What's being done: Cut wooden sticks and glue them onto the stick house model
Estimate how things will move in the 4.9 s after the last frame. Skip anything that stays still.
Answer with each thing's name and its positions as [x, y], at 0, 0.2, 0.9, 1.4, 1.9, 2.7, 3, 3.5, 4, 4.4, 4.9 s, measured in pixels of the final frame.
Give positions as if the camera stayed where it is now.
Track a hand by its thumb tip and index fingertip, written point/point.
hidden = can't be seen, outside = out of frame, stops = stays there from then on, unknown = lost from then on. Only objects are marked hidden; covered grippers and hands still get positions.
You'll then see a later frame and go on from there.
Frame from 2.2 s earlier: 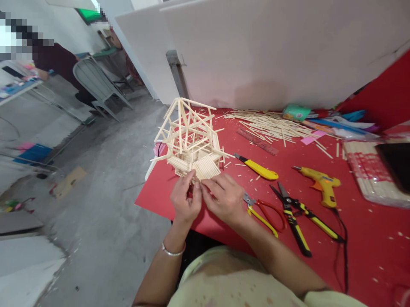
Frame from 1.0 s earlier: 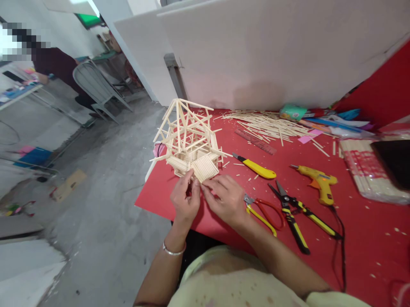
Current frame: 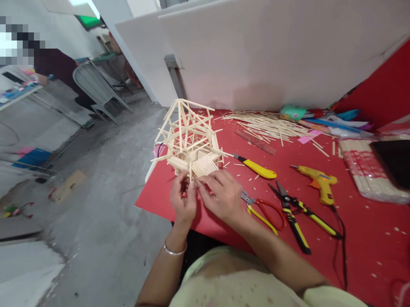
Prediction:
left hand: [192, 184]/[187, 173] [190, 183]/[189, 174] [190, 184]/[189, 173] [190, 183]/[189, 172] [186, 188]/[185, 177] [205, 190]/[195, 181] [209, 198]/[215, 193] [215, 209]/[217, 215] [202, 202]/[204, 203] [226, 210]/[226, 214] [226, 202]/[230, 204]
right hand: [202, 185]/[200, 181] [198, 176]/[199, 177] [196, 175]/[196, 177] [196, 174]/[196, 176] [208, 178]/[206, 173] [227, 210]/[234, 218] [226, 208]/[220, 209] [218, 216]/[211, 212] [239, 204]/[232, 198] [261, 178]/[258, 177] [232, 165]/[231, 162]

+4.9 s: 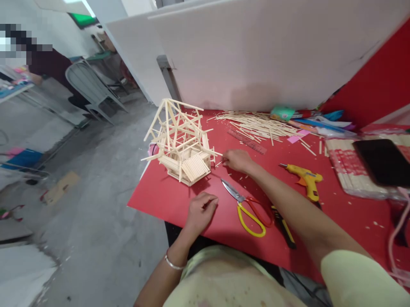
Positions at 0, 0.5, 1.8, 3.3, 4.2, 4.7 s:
short wooden stick: hidden [233, 175] [187, 193] [189, 187] [186, 179] [187, 180]
left hand: [216, 200]/[219, 202] [214, 199]/[215, 202] [180, 192]/[184, 196] [182, 194]/[184, 190] [177, 189]/[179, 190] [178, 189]/[180, 190]
right hand: [224, 164]/[223, 162] [237, 176]/[236, 177] [194, 203]/[188, 199] [197, 196]/[196, 192] [192, 188]/[190, 186] [193, 187]/[191, 185]

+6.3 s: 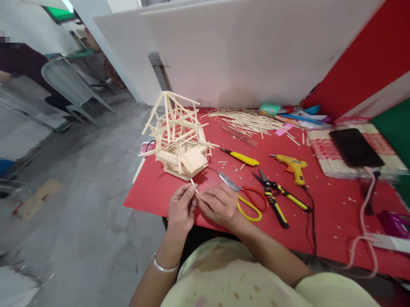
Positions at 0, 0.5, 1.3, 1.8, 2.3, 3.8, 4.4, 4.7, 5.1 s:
yellow hot glue gun: [294, 165] [266, 159] [210, 149] [201, 147] [202, 147] [209, 154] stops
short wooden stick: [194, 187] [195, 185] [183, 178] [183, 173] [182, 171] [185, 170] stops
left hand: [194, 187]/[193, 186] [198, 190]/[195, 187] [186, 185]/[189, 188] [185, 179]/[188, 183] [184, 176]/[188, 180] [187, 175]/[191, 181] [189, 173]/[192, 180] [188, 174]/[192, 179] [190, 175]/[189, 174]

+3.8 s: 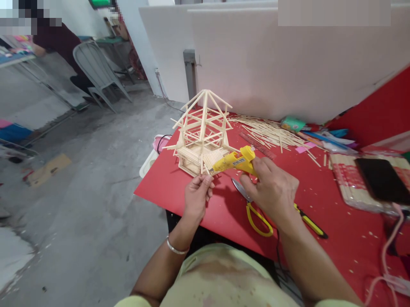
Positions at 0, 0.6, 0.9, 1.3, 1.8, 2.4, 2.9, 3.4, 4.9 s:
yellow hot glue gun: [240, 160] [243, 162] [243, 161] [242, 159] [240, 159] [241, 160] [241, 159] [241, 160] [307, 179]
left hand: [210, 176]/[210, 183] [212, 175]/[212, 182] [211, 176]/[212, 181] [213, 177]/[209, 176] [212, 177]/[209, 175] [213, 177]/[210, 177] [212, 177]/[209, 176] [212, 176]/[209, 176] [249, 197]/[245, 208]
right hand: [247, 171]/[250, 161] [250, 173]/[254, 162] [250, 172]/[253, 162] [247, 171]/[252, 161] [246, 171]/[250, 161] [246, 171]/[251, 160] [246, 171]/[250, 161] [246, 171]/[250, 161] [306, 186]/[311, 188]

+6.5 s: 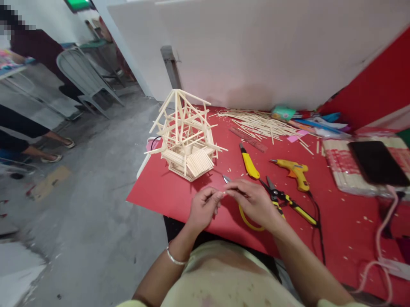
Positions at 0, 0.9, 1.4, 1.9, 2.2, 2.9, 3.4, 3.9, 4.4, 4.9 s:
scissors with red and yellow handles: [244, 205] [244, 199] [254, 210] [242, 214] [244, 217] [249, 222] [248, 222] [245, 220] [245, 220] [252, 199]
left hand: [221, 192]/[221, 200] [218, 197]/[218, 194] [220, 198]/[221, 200] [229, 202]/[228, 207] [229, 203]/[228, 206] [234, 206]/[232, 215] [230, 205]/[230, 212] [230, 204]/[229, 205] [230, 204]/[229, 205] [222, 199]/[221, 198]
right hand: [231, 192]/[225, 190] [251, 210]/[248, 195] [248, 224]/[254, 198] [239, 227]/[240, 204] [239, 231]/[239, 206] [246, 235]/[244, 213] [244, 234]/[242, 213] [240, 231]/[240, 211] [239, 231]/[240, 213] [254, 208]/[258, 195]

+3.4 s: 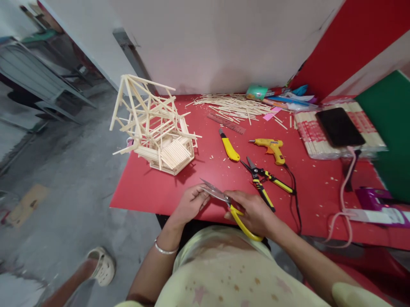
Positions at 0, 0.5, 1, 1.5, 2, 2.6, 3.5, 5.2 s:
scissors with red and yellow handles: [231, 203] [228, 201] [227, 202] [234, 181] [229, 182] stops
short wooden stick: hidden hidden hidden [199, 185] [181, 190] [162, 165] [164, 165] [167, 176]
left hand: [209, 190]/[211, 197] [210, 189]/[210, 191] [209, 190]/[209, 191] [201, 187]/[201, 185] [175, 194]/[181, 189] [156, 172]/[163, 174] [157, 169]/[165, 170] [170, 183]/[174, 182]
right hand: [227, 214]/[224, 196] [222, 212]/[222, 194] [222, 213]/[222, 195] [236, 189]/[239, 176] [188, 193]/[183, 190] [173, 174]/[169, 172] [173, 173]/[170, 170] [272, 160]/[273, 161]

